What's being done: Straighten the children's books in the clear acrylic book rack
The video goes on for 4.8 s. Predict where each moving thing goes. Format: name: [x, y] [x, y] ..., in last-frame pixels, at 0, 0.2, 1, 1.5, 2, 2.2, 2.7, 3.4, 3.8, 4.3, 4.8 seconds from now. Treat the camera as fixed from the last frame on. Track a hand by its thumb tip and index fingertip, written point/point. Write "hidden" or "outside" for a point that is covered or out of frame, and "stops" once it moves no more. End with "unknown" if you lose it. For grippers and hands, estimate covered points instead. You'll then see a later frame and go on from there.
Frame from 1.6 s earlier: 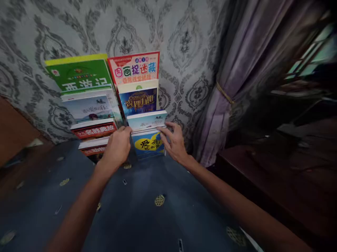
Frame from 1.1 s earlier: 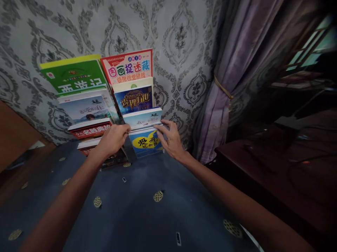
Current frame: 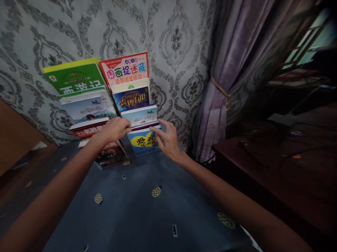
purple-covered book: [144, 128] [144, 127] [136, 121] [122, 101] [136, 114] [143, 123] [146, 124] hidden hidden hidden hidden
left hand: [129, 128]/[128, 133] [133, 129]/[130, 132] [125, 112]/[125, 113] [104, 88]/[100, 92] [122, 106]/[122, 108] [132, 120]/[134, 122] [135, 126]/[140, 127] [134, 136]/[133, 127] [133, 142]/[127, 129] stops
right hand: [158, 133]/[149, 128] [157, 133]/[149, 128] [153, 134]/[147, 129] [143, 135]/[143, 127] [145, 136]/[144, 128] [145, 137]/[144, 128] [149, 129]/[154, 116] [150, 130]/[152, 120] [152, 128]/[154, 119] [157, 127]/[160, 124] [159, 129]/[160, 126]

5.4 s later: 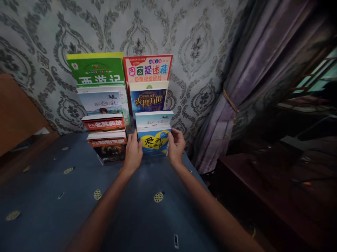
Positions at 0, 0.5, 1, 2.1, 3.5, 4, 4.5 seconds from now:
left hand: [140, 140]/[138, 127] [139, 140]/[139, 128] [137, 137]/[140, 132] [128, 188]/[134, 181] [123, 182]/[129, 179] [87, 144]/[86, 136] [91, 140]/[90, 131]
right hand: [169, 133]/[170, 129] [168, 132]/[168, 129] [167, 133]/[167, 129] [155, 179]/[154, 173] unknown

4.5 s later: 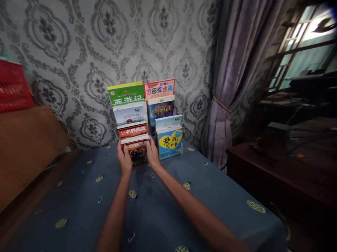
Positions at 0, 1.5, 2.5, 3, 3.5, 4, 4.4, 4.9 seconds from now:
left hand: [124, 145]/[120, 139] [126, 147]/[124, 141] [128, 147]/[121, 141] [127, 148]/[117, 141] [162, 157]/[157, 143] [165, 147]/[154, 138] [164, 146]/[158, 140] [162, 144]/[160, 139]
right hand: [147, 141]/[148, 134] [147, 142]/[147, 135] [147, 141]/[147, 136] [149, 142]/[149, 135] [181, 138]/[177, 133] [185, 124]/[178, 124] [184, 121]/[175, 124] [183, 122]/[175, 123]

